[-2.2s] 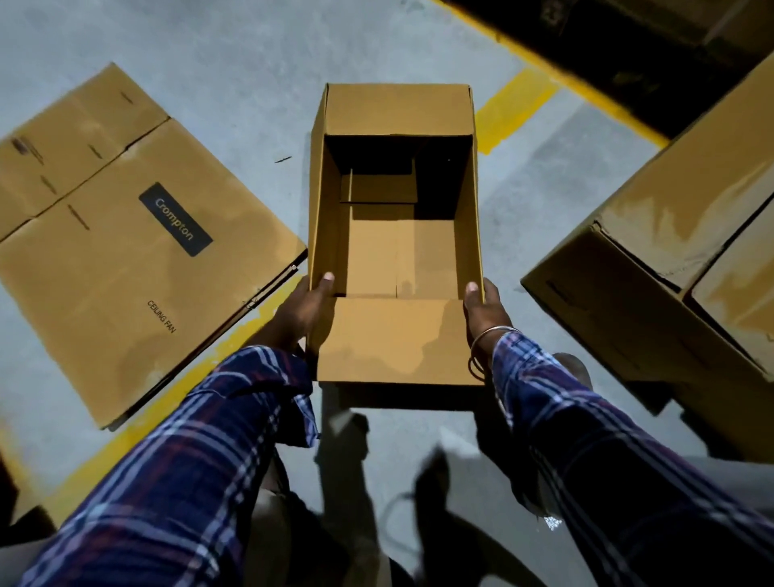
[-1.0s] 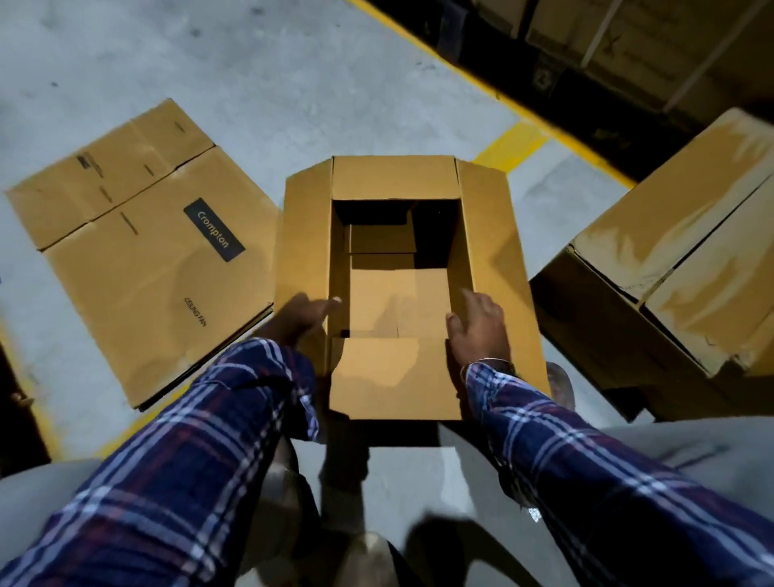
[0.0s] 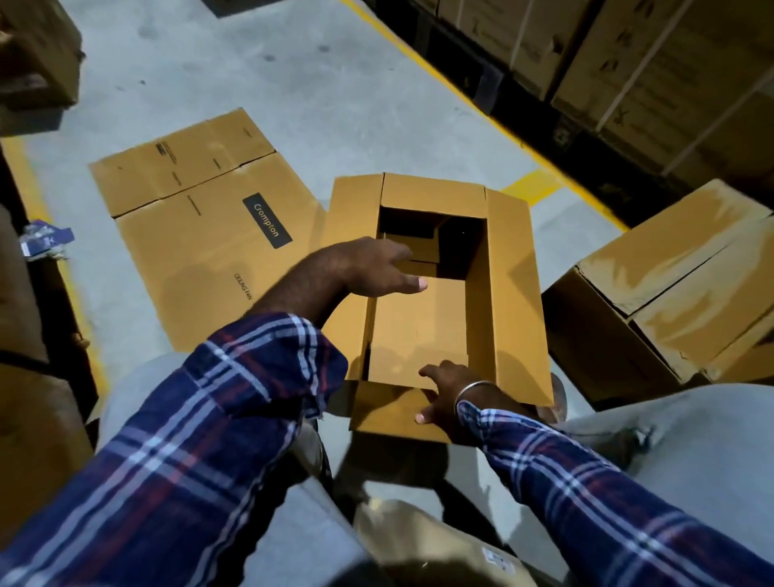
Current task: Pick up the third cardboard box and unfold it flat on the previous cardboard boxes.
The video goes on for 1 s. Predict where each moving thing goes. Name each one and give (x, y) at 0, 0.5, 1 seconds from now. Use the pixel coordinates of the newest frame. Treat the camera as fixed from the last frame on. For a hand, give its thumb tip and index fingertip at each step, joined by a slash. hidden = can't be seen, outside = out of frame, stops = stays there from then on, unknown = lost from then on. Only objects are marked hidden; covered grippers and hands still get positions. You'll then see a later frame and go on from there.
brown Crompton cardboard box: (429, 303) (429, 292) (430, 284)
left hand: (426, 278)/(408, 247) (439, 294)/(426, 266) (434, 290)/(421, 264)
right hand: (418, 419)/(421, 372) (418, 410)/(417, 391) (421, 398)/(410, 389)

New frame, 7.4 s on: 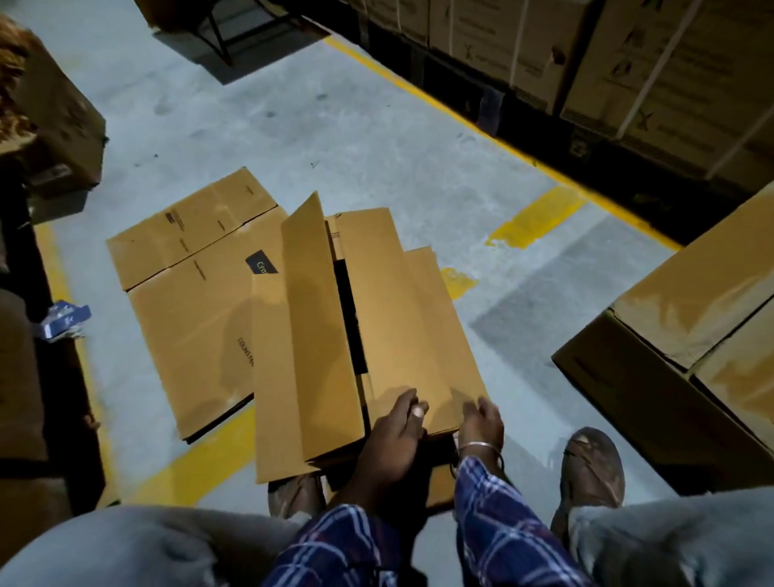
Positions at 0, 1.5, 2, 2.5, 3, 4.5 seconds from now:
brown Crompton cardboard box: (360, 339) (427, 331) (431, 331) (424, 330) (428, 333) (420, 342)
left hand: (426, 406)/(422, 390) (368, 389)/(361, 387) (367, 386)/(367, 388) (365, 379)/(381, 390) (363, 362)/(354, 381) (414, 371)/(402, 327)
right hand: (464, 405)/(469, 402) (539, 362)/(538, 351) (519, 363)/(579, 368) (494, 361)/(495, 378) (494, 352)/(510, 361) (443, 466)/(439, 432)

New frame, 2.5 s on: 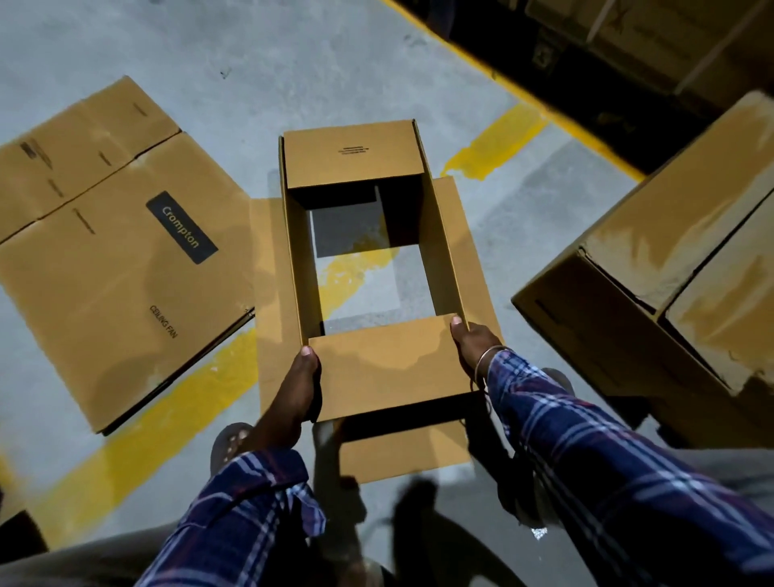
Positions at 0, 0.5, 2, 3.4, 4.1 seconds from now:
brown Crompton cardboard box: (375, 284) (380, 288) (372, 300) (401, 351) (392, 311)
left hand: (309, 347)/(329, 358) (304, 329)/(298, 349) (361, 361)/(342, 296) (332, 308)/(317, 265) (338, 266)/(324, 244)
right hand: (455, 314)/(456, 331) (456, 305)/(473, 311) (404, 434)/(398, 398) (366, 327)/(370, 324) (333, 175)/(330, 129)

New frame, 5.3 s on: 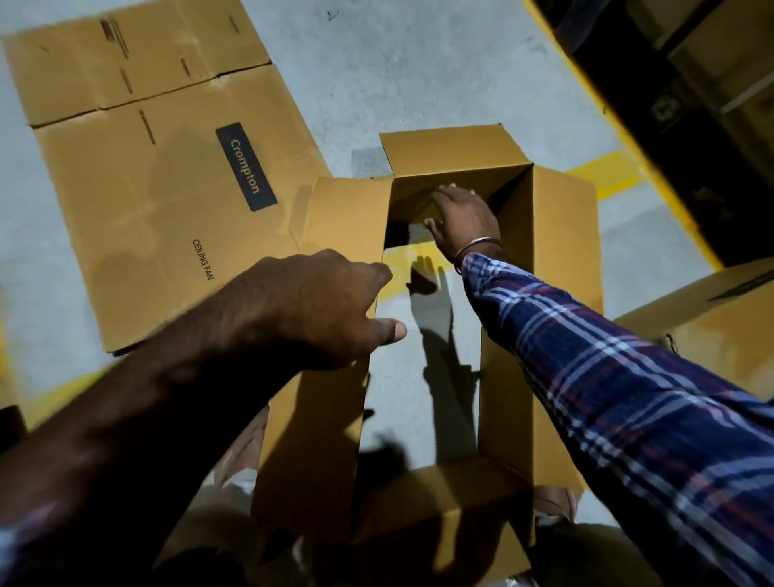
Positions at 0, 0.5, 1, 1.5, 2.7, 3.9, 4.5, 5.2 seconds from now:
brown Crompton cardboard box: (435, 345) (447, 379) (487, 373) (490, 346) (529, 232) (525, 254) (457, 253) (450, 246)
left hand: (411, 322)/(394, 271) (422, 341)/(402, 272) (365, 302)/(342, 243) (424, 402)/(347, 419) (479, 277)/(462, 247) (354, 251)/(307, 223) (293, 273)/(267, 267) (318, 278)/(273, 247)
right hand: (433, 223)/(437, 196) (348, 571)/(374, 512) (419, 434)/(420, 423) (596, 311)/(613, 318) outside outside/(758, 366) (566, 410)/(537, 347) (575, 364)/(555, 356)

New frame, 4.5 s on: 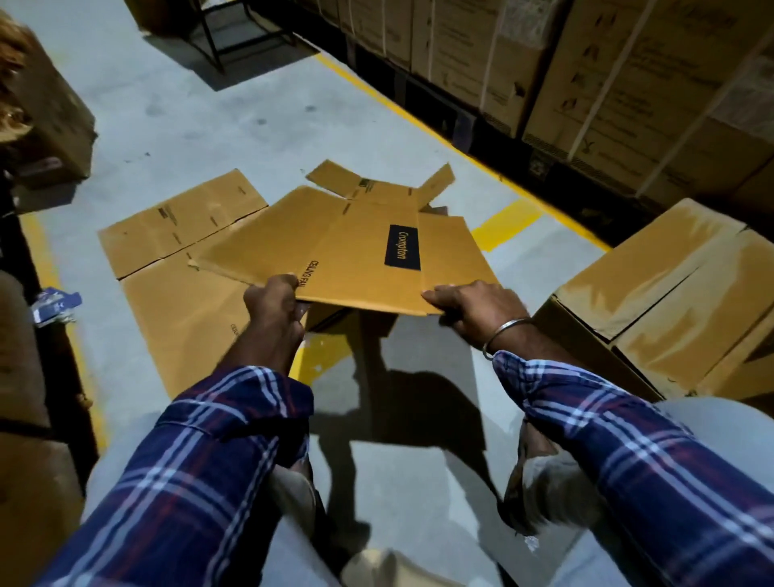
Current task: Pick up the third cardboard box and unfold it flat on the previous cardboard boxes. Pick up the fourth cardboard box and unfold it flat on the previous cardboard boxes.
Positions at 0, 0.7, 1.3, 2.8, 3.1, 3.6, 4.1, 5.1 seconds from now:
brown Crompton cardboard box: (363, 248) (370, 249) (238, 231) (253, 328) (234, 303) (229, 276) stops
left hand: (296, 281)/(284, 279) (309, 281)/(285, 278) (149, 314)/(159, 310) (201, 417)/(180, 418) (181, 401)/(157, 406) (205, 341)/(208, 346) (251, 339)/(252, 340) (493, 308)/(495, 298)
right hand: (445, 315)/(421, 288) (440, 290)/(443, 299) (286, 277)/(295, 271) (297, 349)/(299, 343) (275, 323)/(276, 318) (272, 311)/(276, 303) (304, 324)/(301, 324) (607, 290)/(614, 295)

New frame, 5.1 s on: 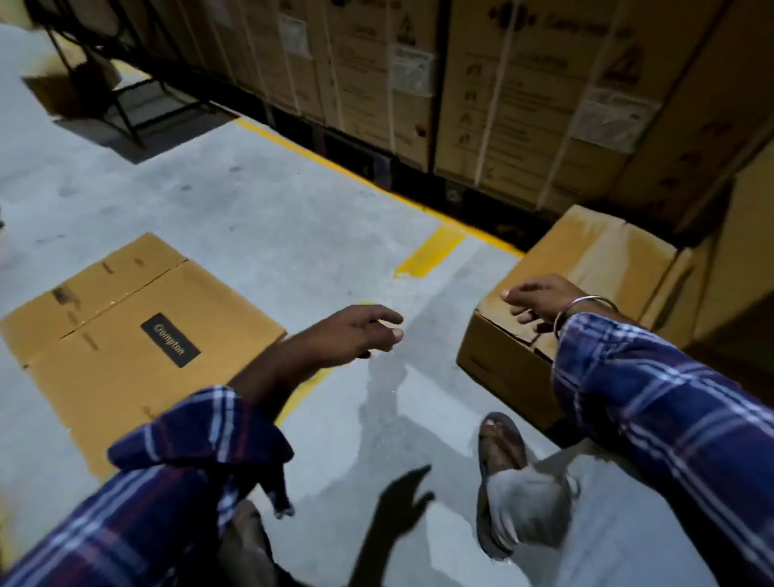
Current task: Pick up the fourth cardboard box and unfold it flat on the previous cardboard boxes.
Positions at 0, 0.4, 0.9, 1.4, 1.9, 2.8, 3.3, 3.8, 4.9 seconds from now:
cardboard box with pale torn tape marks: (566, 309) (566, 309) (566, 309) (566, 309) (444, 283) (364, 335) stops
left hand: (399, 336)/(402, 326) (494, 340)/(484, 336) (503, 307)/(472, 299) (484, 316)/(468, 317) (391, 330)/(380, 334) (321, 448)/(300, 452) (351, 400)/(342, 363) (364, 387)/(358, 353) (356, 389)/(308, 362)
right hand: (501, 300)/(509, 304) (590, 344)/(600, 344) (571, 371)/(596, 363) (553, 367)/(569, 346) (462, 321)/(489, 302) (383, 436)/(414, 390) (356, 425)/(362, 380) (380, 400)/(378, 376) (429, 362)/(434, 371)

